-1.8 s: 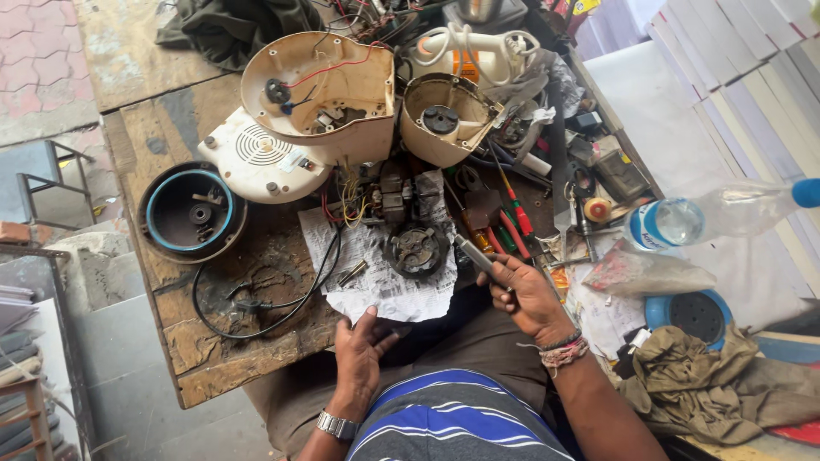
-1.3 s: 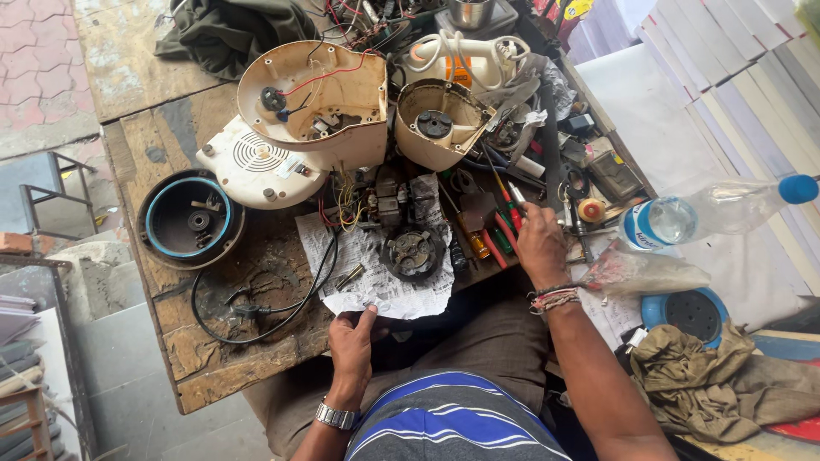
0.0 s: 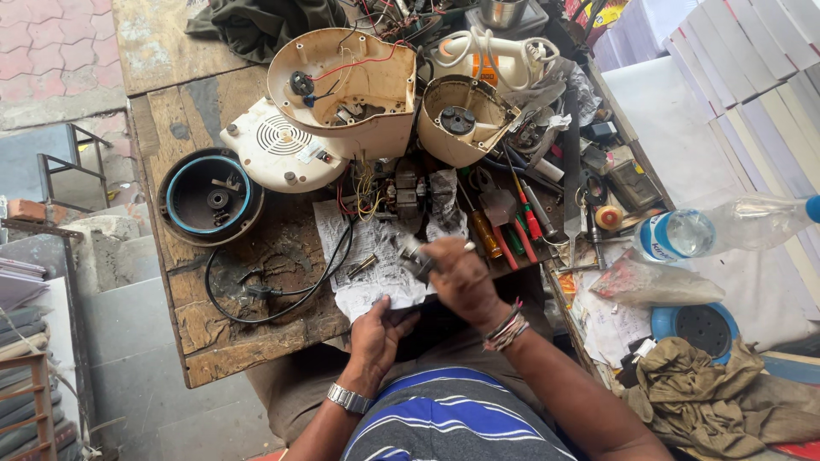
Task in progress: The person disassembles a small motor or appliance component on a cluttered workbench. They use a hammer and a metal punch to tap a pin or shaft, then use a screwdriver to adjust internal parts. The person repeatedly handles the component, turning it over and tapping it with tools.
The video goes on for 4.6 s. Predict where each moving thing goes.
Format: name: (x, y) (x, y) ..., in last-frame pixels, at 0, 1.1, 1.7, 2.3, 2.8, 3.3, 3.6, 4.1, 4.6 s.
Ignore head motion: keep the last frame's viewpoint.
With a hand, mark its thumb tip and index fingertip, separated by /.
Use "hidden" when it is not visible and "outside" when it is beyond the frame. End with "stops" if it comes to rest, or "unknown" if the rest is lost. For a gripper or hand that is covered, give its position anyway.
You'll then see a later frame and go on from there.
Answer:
round metal motor end bracket: (423, 260) (399, 284) (435, 274) (423, 251) (433, 252) stops
left hand: (384, 299)/(395, 293) (369, 300)/(393, 293) (363, 300)/(384, 289) (321, 306)/(294, 294) (431, 291)/(398, 244) (435, 284)/(411, 235) stops
right hand: (431, 271)/(426, 244) (410, 309)/(394, 298) (453, 282)/(434, 261) (437, 255)/(437, 235) (521, 243)/(525, 232) (507, 231)/(516, 212) (495, 219)/(505, 208) (475, 171)/(483, 155) (505, 189)/(511, 185)

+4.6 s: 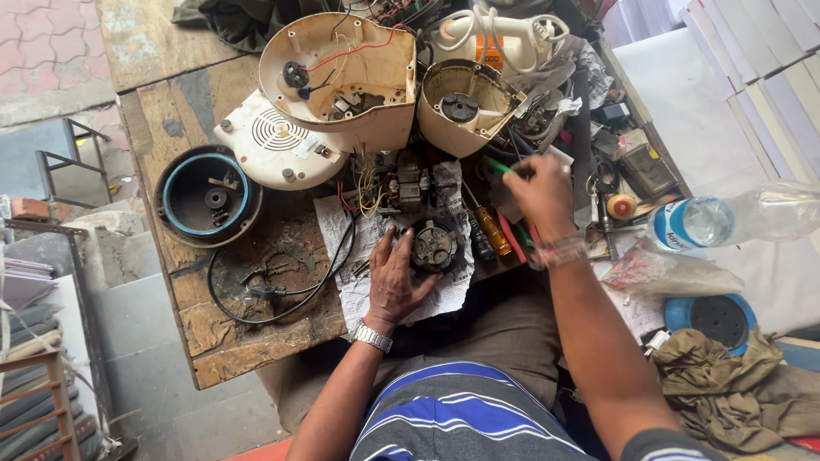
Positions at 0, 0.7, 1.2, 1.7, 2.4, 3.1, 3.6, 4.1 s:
small green-handled tool: (502, 168) (466, 271) (477, 257) (460, 260) hidden hidden hidden hidden
right hand: (508, 180)/(515, 175) (456, 252)/(461, 241) (464, 257)/(461, 248) (453, 262)/(458, 252) (456, 251)/(457, 239) (450, 251)/(450, 241) (454, 249)/(457, 242) (446, 247)/(448, 238)

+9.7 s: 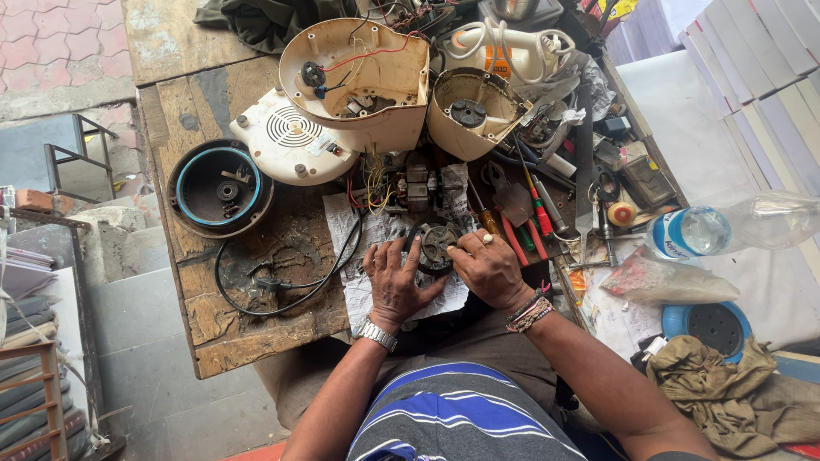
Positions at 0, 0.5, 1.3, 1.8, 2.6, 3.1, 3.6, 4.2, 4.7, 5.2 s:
right hand: (452, 256)/(451, 248) (449, 253)/(447, 246) (453, 246)/(453, 238) (455, 254)/(457, 252) (456, 250)/(458, 249) (450, 252)/(455, 248) (451, 246)/(453, 240) (444, 237)/(447, 232) (442, 235)/(443, 231) (439, 242)/(439, 233)

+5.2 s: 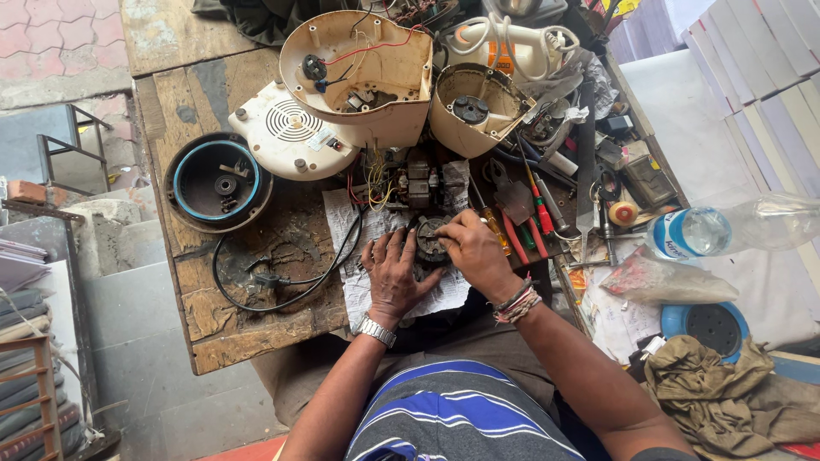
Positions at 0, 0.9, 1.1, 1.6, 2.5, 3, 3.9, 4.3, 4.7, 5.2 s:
right hand: (440, 240)/(440, 231) (444, 244)/(439, 243) (443, 243)/(439, 244) (441, 240)/(436, 239) (447, 251)/(447, 242) (445, 243)/(445, 236) (454, 250)/(456, 242) (458, 249)/(458, 242) stops

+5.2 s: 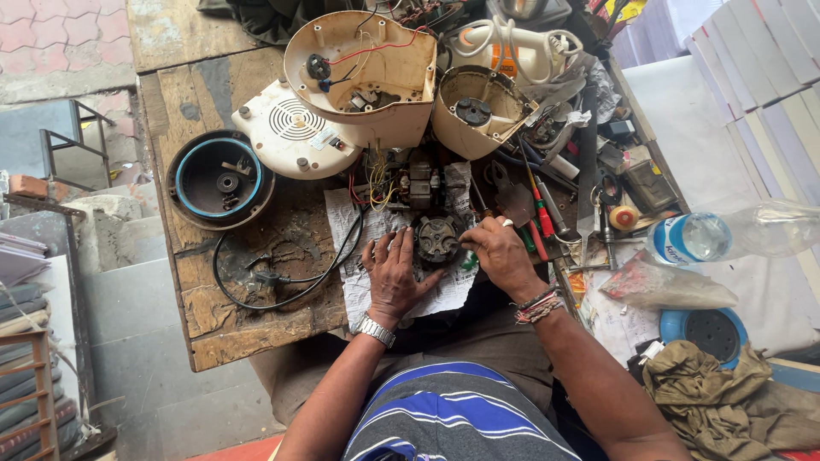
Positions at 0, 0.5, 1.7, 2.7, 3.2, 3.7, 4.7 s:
small green-handled tool: (469, 261) (464, 258) (461, 261) (455, 255) (483, 259) (474, 238) hidden
left hand: (444, 273)/(407, 228) (444, 273)/(409, 228) (444, 273)/(407, 228) (443, 273)/(409, 229) (439, 270)/(409, 229) (436, 267)/(408, 227) (413, 254)/(404, 224)
right hand: (463, 246)/(462, 241) (459, 247)/(463, 239) (459, 249)/(461, 242) (457, 232)/(459, 226) (486, 238)/(485, 226) (474, 215)/(475, 195) (480, 212)/(481, 196)

